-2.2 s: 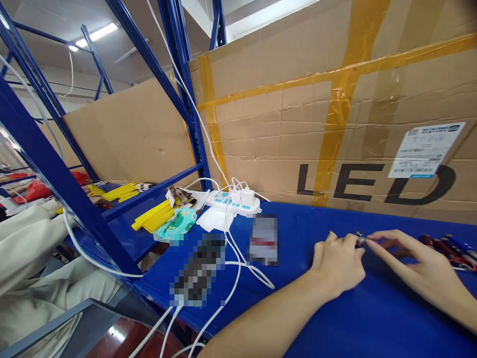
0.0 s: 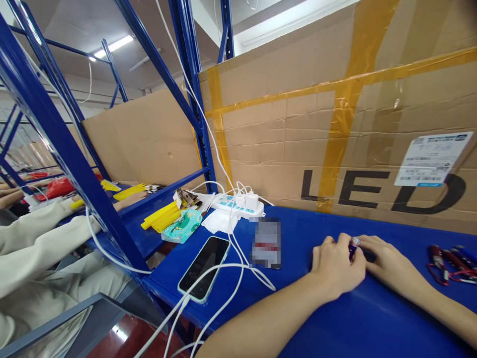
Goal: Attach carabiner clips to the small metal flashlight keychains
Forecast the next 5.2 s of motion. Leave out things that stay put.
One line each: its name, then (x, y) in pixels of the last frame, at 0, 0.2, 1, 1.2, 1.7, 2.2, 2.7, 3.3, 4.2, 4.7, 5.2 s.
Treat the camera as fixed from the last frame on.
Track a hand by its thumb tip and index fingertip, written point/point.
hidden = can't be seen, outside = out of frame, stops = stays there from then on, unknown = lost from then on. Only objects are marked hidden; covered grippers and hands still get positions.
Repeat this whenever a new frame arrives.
small blue metal flashlight keychain: (353, 247) (350, 246) (352, 245) (354, 245) (341, 240) (361, 251) (394, 280) (358, 249) (352, 242) (351, 244) (364, 244)
left hand: (360, 251)/(354, 249) (357, 246)/(351, 246) (358, 248)/(360, 253) (357, 248)/(358, 252) (348, 243)/(345, 242) (374, 252)/(370, 258) (417, 291)/(400, 286) (368, 247)/(365, 253) (360, 245)/(353, 245) (365, 247)/(351, 245) (367, 244)/(365, 251)
right hand: (352, 253)/(351, 252) (364, 242)/(359, 236) (367, 248)/(358, 247) (365, 248)/(360, 248) (385, 232)/(378, 231) (368, 246)/(357, 234) (371, 246)/(362, 243) (369, 249)/(367, 251) (367, 244)/(361, 245) (379, 240)/(374, 247) (393, 240)/(378, 238)

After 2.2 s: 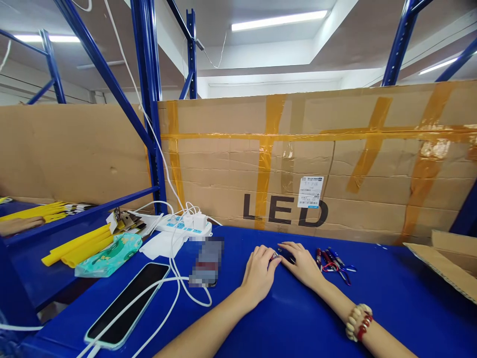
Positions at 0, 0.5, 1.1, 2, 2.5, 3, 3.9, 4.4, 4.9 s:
small blue metal flashlight keychain: (273, 258) (289, 276) (271, 257) (268, 251) (267, 253) (273, 252) (276, 263) (279, 262) (273, 256)
left hand: (279, 257)/(278, 263) (298, 281)/(293, 281) (276, 254)/(276, 259) (272, 253)/(270, 254) (273, 253)/(267, 254) (274, 251)/(275, 257) (284, 265)/(282, 265) (285, 264)/(285, 262) (279, 257)/(283, 255)
right hand: (281, 254)/(277, 246) (283, 254)/(279, 253) (281, 256)/(281, 259) (274, 251)/(274, 253) (278, 246)/(279, 253) (284, 246)/(282, 246) (283, 261)/(285, 267) (282, 259)/(287, 272) (285, 255)/(283, 253)

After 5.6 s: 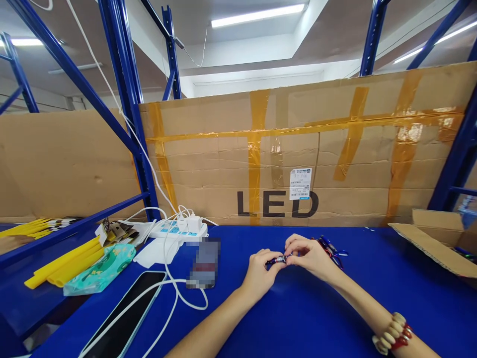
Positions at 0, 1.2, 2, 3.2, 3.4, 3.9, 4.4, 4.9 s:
left hand: (284, 263)/(288, 262) (282, 263)/(285, 260) (285, 269)/(285, 273) (283, 266)/(283, 271) (285, 267)/(285, 276) (279, 264)/(283, 266) (275, 258)/(279, 256) (276, 259)/(277, 258)
right hand: (283, 261)/(285, 258) (278, 259)/(285, 262) (281, 264)/(283, 263) (281, 258)/(284, 262) (281, 260)/(285, 264) (278, 257)/(282, 264) (277, 260)/(279, 262) (281, 252)/(282, 255)

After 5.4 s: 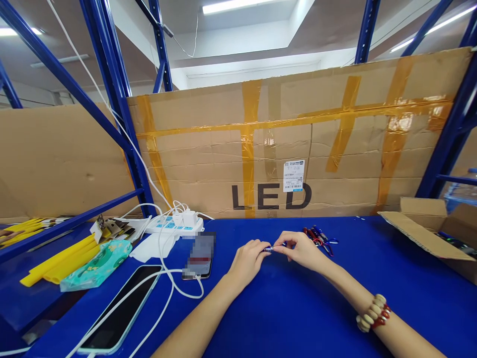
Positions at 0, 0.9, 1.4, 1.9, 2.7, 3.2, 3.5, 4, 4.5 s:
small blue metal flashlight keychain: (267, 250) (271, 250) (268, 247) (265, 248) (275, 259) (272, 255) (274, 262) (262, 263) (266, 262)
left hand: (268, 251)/(272, 249) (272, 254)/(274, 253) (270, 249)/(272, 247) (273, 248)/(275, 250) (284, 256)/(280, 262) (286, 253)/(282, 255) (293, 266)/(282, 263) (275, 263)/(273, 270) (272, 264)/(270, 275)
right hand: (272, 248)/(274, 250) (274, 251)/(280, 254) (272, 243)/(276, 247) (274, 249)/(272, 246) (281, 254)/(283, 251) (279, 252)/(278, 247) (276, 257)/(274, 253) (271, 266)/(269, 264) (272, 267)/(272, 264)

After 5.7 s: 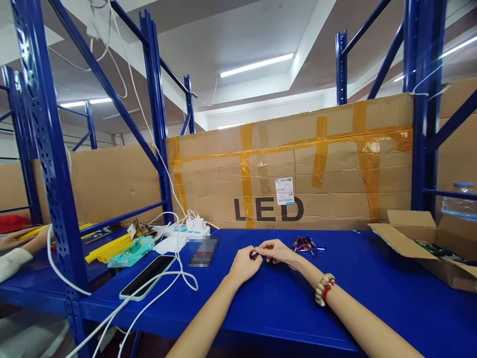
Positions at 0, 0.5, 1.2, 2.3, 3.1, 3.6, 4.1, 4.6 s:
left hand: (257, 255)/(258, 260) (265, 254)/(268, 260) (261, 253)/(263, 252) (259, 258)/(259, 256) (264, 253)/(267, 256) (262, 254)/(264, 256) (261, 252)/(262, 253) (262, 249)/(265, 249)
right hand: (254, 249)/(256, 253) (263, 251)/(266, 253) (257, 250)/(263, 253) (257, 254)/(259, 250) (263, 251)/(266, 252) (261, 251)/(268, 255) (257, 246)/(270, 252) (261, 247)/(269, 251)

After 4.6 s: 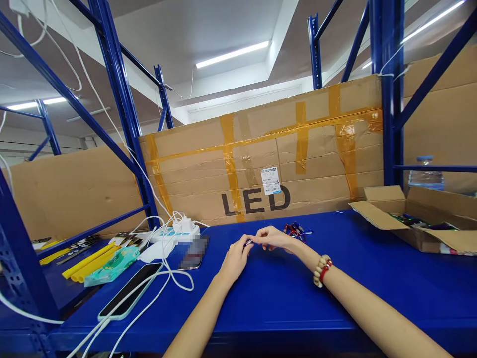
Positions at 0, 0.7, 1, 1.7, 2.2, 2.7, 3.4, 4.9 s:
small blue metal flashlight keychain: (247, 243) (247, 249) (244, 246) (242, 242) (234, 239) (234, 240) (235, 241) (242, 242)
small metal carabiner clip: hidden hidden hidden (268, 239) (257, 238) (250, 241) (251, 245) (254, 238)
left hand: (251, 243)/(255, 242) (255, 247)/(258, 253) (252, 244)/(255, 245) (247, 241)/(246, 240) (239, 237)/(238, 242) unknown
right hand: (249, 241)/(258, 244) (248, 241)/(260, 254) (246, 238)/(255, 252) (264, 240)/(265, 238) (254, 239)/(254, 240) (247, 242)/(248, 245) (245, 247)/(247, 250) (248, 235)/(250, 241)

